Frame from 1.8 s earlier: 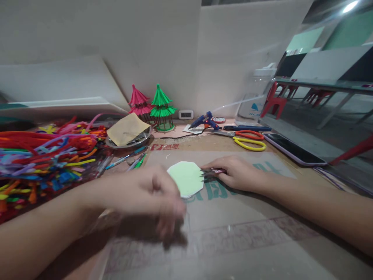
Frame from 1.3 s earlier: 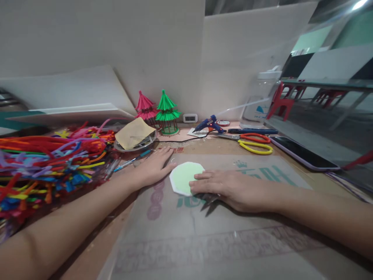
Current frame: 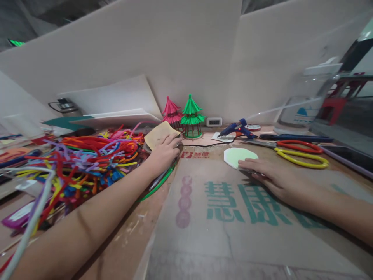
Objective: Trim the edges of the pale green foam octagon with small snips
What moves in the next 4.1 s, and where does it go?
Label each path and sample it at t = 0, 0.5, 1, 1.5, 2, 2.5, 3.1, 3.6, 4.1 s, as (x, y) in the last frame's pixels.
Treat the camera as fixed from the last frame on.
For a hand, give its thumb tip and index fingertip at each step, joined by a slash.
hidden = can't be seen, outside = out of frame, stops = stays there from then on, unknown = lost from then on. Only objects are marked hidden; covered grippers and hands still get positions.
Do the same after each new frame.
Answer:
pale green foam octagon: (240, 158) (246, 158) (247, 157) (242, 160) (261, 171) (264, 162) (275, 196) (257, 161) (262, 153)
small metal snips: (255, 175) (256, 173) (253, 170) (252, 172) (273, 155) (292, 147) (297, 216) (282, 166) (290, 145)
left hand: (179, 155)/(180, 157) (252, 210)/(261, 211) (311, 277)/outside (238, 174)/(240, 147) (250, 200)/(249, 148) (216, 149)/(219, 147) (251, 188)/(261, 175) (225, 138)/(223, 136) outside
right hand: (253, 175)/(239, 168) (252, 171)/(239, 163) (251, 170)/(238, 163) (252, 175)/(236, 167) (258, 159)/(260, 170) (272, 149)/(264, 155) (280, 196)/(259, 189) (267, 161)/(261, 163) (272, 145)/(271, 153)

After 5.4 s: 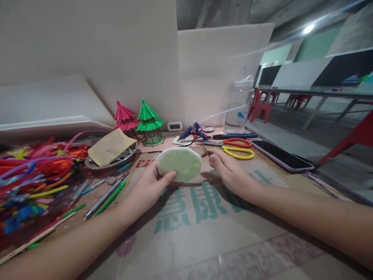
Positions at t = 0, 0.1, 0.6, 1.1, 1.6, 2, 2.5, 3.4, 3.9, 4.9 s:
pale green foam octagon: (179, 164) (178, 164) (178, 164) (179, 165) (179, 165) (178, 167) (198, 150) (188, 165) (191, 159) (182, 169)
small metal snips: (208, 153) (208, 154) (205, 159) (205, 160) (205, 160) (205, 160) (222, 148) (215, 161) (215, 156) (205, 167)
left hand: (178, 170)/(175, 161) (178, 170)/(174, 162) (180, 171)/(177, 159) (180, 174)/(178, 160) (183, 172)/(180, 162) (181, 173)/(178, 166) (163, 158)/(170, 167) (177, 168)/(173, 173) (172, 162)/(177, 164) (174, 175)/(175, 173)
right hand: (209, 154)/(201, 155) (210, 155)/(201, 155) (206, 163)/(198, 162) (206, 163)/(198, 162) (206, 162)/(198, 162) (207, 163)/(199, 161) (213, 151)/(215, 157) (206, 163)/(207, 166) (208, 157)/(206, 160) (206, 172)/(199, 167)

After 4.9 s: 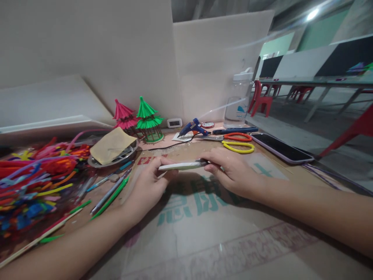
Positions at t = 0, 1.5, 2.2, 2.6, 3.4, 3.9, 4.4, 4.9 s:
pale green foam octagon: (182, 165) (181, 170) (180, 170) (180, 173) (180, 170) (181, 174) (181, 162) (183, 164)
small metal snips: (205, 162) (201, 169) (201, 168) (199, 172) (200, 169) (198, 174) (208, 149) (206, 156)
left hand: (175, 171)/(175, 169) (178, 172)/(178, 171) (175, 173)/(177, 170) (176, 174)/(180, 172) (172, 174)/(178, 171) (174, 175)/(180, 173) (179, 166)/(175, 157) (180, 169)/(179, 165)
right hand: (205, 166)/(198, 162) (203, 173)/(194, 168) (204, 173)/(195, 167) (203, 174)/(192, 170) (203, 174)/(195, 168) (202, 178)/(192, 172) (206, 153)/(200, 153) (208, 158)/(199, 154)

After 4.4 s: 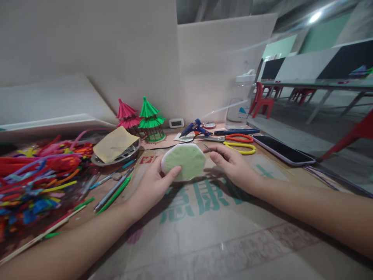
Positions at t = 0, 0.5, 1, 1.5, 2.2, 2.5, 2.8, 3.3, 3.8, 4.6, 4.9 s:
small metal snips: (210, 149) (208, 156) (209, 157) (209, 158) (208, 158) (207, 158) (207, 157) (213, 161) (209, 154) stops
left hand: (181, 166)/(177, 157) (182, 168)/(181, 164) (183, 170)/(183, 164) (184, 170)/(182, 165) (183, 171)/(183, 166) (182, 171)/(182, 169) (182, 172)/(182, 168) (182, 173)/(183, 168) (177, 169)/(178, 165) stops
right hand: (208, 153)/(203, 153) (210, 158)/(201, 154) (210, 160)/(203, 154) (211, 158)/(202, 156) (209, 160)/(201, 157) (209, 159)/(202, 158) (209, 159)/(202, 157) (205, 165)/(202, 160) (210, 159)/(202, 154) (210, 154)/(204, 153) (210, 155)/(203, 152)

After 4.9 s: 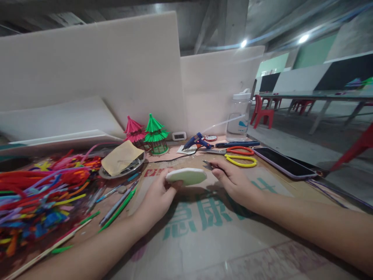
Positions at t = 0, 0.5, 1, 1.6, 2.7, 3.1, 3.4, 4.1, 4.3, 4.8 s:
small metal snips: (210, 166) (206, 172) (205, 175) (205, 174) (205, 172) (208, 175) (206, 171) (204, 174) (205, 173) (210, 171)
right hand: (212, 169)/(205, 165) (210, 173)/(203, 173) (208, 176)/(203, 177) (210, 175)/(203, 175) (210, 174)/(202, 174) (210, 174)/(203, 179) (211, 174)/(203, 172) (209, 174)/(203, 177) (210, 174)/(203, 175) (207, 176)/(204, 172)

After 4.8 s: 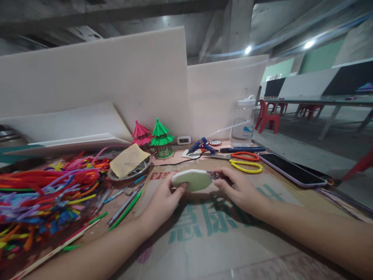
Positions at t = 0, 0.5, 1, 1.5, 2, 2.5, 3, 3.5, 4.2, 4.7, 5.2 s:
right hand: (213, 181)/(209, 176) (212, 183)/(211, 186) (218, 173)/(211, 171) (217, 178)/(211, 177) (216, 180)/(212, 182) (216, 179)/(213, 183) (215, 180)/(210, 180) (214, 183)/(208, 182) (216, 181)/(210, 178) stops

